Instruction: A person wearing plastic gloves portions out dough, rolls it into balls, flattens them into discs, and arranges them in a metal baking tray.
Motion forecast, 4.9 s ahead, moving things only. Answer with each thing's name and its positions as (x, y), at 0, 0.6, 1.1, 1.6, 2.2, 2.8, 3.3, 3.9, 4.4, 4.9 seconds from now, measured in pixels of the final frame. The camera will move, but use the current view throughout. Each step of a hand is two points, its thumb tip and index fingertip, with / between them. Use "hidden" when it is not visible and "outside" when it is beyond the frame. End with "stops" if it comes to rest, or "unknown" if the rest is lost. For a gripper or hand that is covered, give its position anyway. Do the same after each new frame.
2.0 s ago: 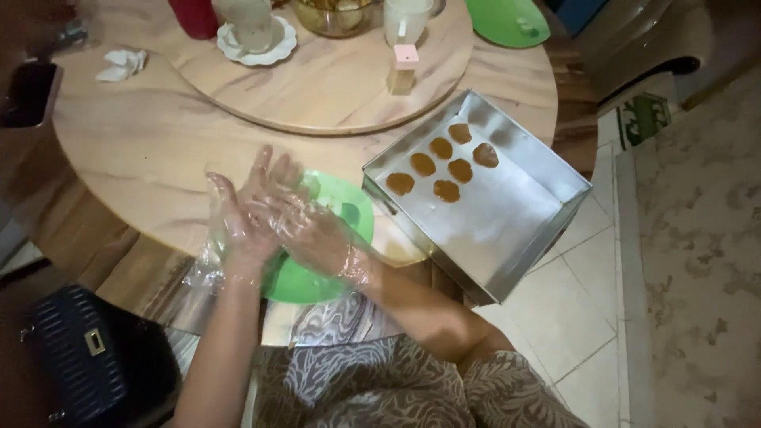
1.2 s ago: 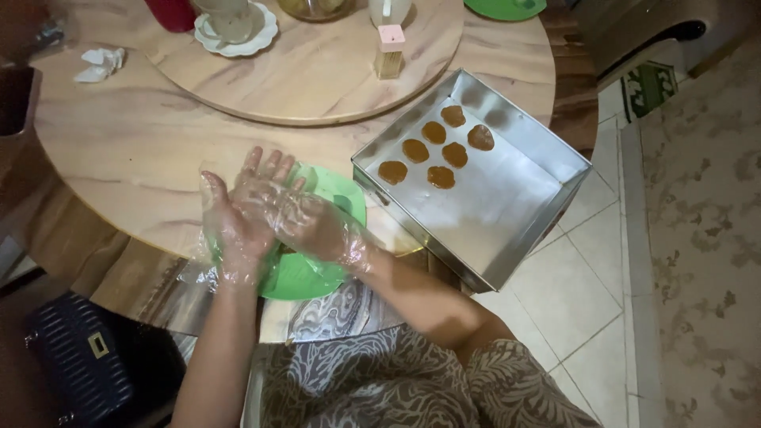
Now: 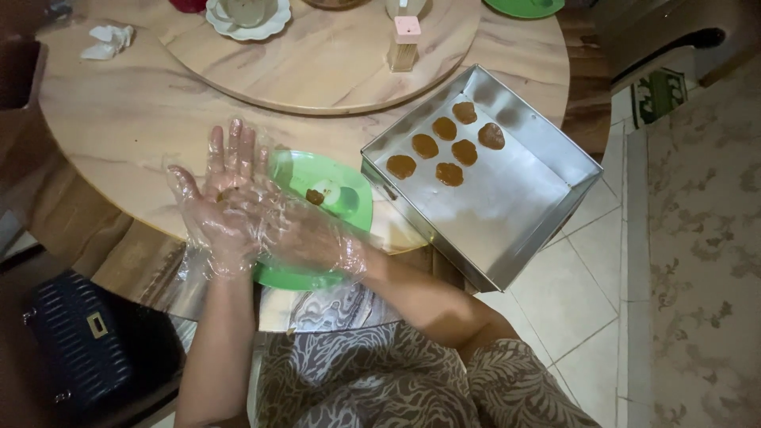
brown dough piece: (227, 195) hidden hidden hidden (230, 200) (234, 200) (238, 200) (231, 209) (250, 206) (267, 204)
left hand: (174, 171)/(216, 130) (179, 168)/(221, 128) (182, 167)/(222, 127) (176, 162)/(219, 124) (173, 165)/(211, 129) (173, 161)/(217, 122) (176, 163)/(220, 123) (180, 162)/(228, 122) (211, 159)/(259, 140) (202, 161)/(250, 141)
right hand: (242, 234)/(232, 212) (247, 228)/(237, 212) (240, 246)/(227, 204) (236, 240)/(220, 201) (264, 240)/(249, 182) (240, 269)/(217, 192) (236, 265)/(232, 191) (256, 241)/(245, 189) (262, 199)/(228, 187) (255, 217)/(257, 205)

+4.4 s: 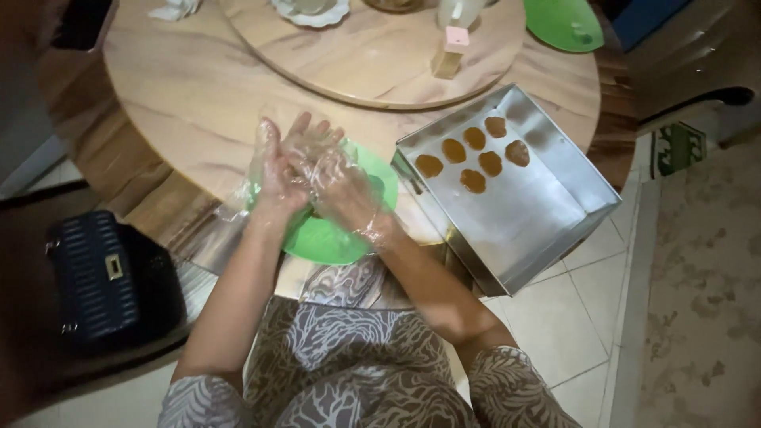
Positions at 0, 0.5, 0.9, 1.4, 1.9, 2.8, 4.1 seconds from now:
brown dough piece: (289, 171) (303, 173) (304, 167) hidden hidden hidden (268, 174)
left hand: (260, 122)/(302, 116) (252, 123)/(294, 114) (262, 121)/(308, 117) (265, 116)/(317, 110) (244, 119)/(299, 99) (234, 124)/(289, 98) (220, 129)/(276, 91)
right hand: (304, 165)/(278, 146) (293, 181)/(296, 170) (297, 171)/(305, 160) (300, 174)/(306, 152) (288, 196)/(290, 162) (299, 266)/(268, 199) (288, 202)/(289, 156)

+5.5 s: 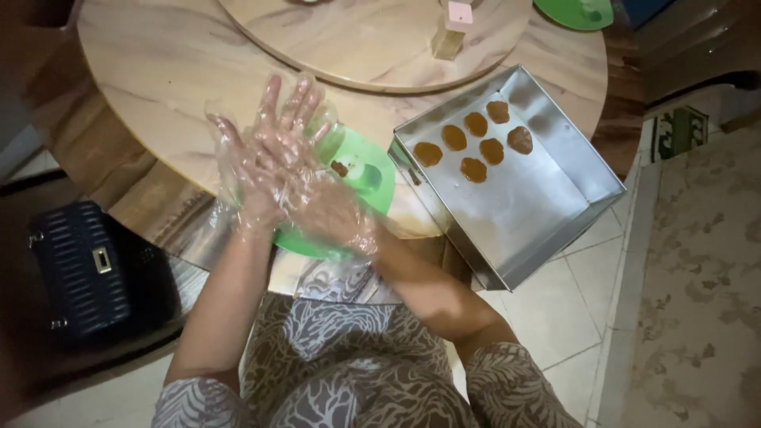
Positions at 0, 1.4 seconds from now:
right hand: (274, 182)/(252, 152) (275, 200)/(262, 179)

